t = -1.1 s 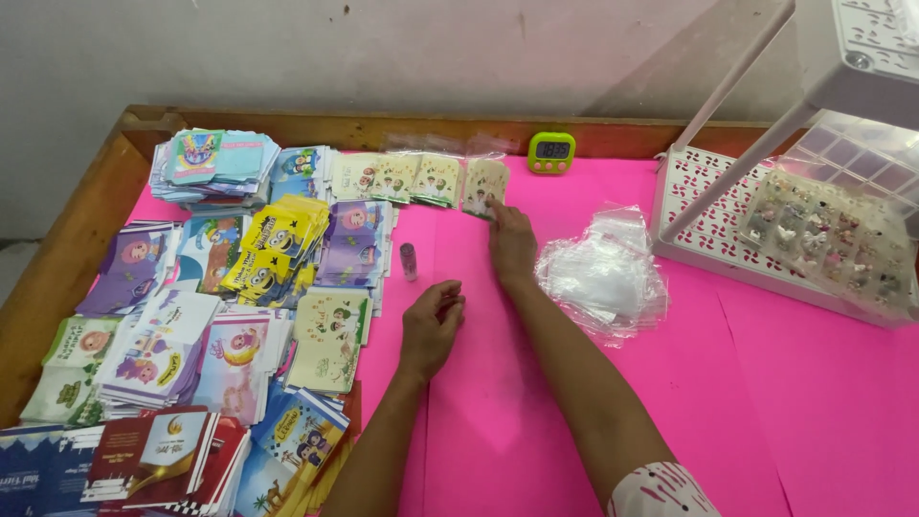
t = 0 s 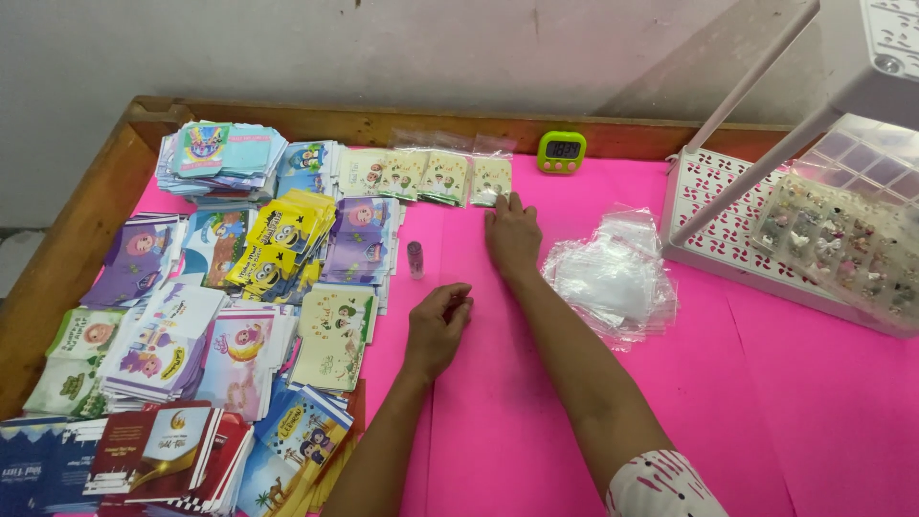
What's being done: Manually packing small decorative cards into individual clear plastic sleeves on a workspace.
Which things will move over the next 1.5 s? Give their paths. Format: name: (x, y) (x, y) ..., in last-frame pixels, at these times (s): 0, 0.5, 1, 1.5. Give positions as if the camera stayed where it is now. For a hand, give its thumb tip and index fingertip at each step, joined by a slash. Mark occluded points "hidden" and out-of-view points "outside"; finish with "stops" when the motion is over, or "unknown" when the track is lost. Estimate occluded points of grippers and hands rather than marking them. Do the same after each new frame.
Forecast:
right hand: (489, 213)/(501, 201) (491, 216)/(498, 203) (492, 217)/(497, 198) (499, 230)/(495, 223)

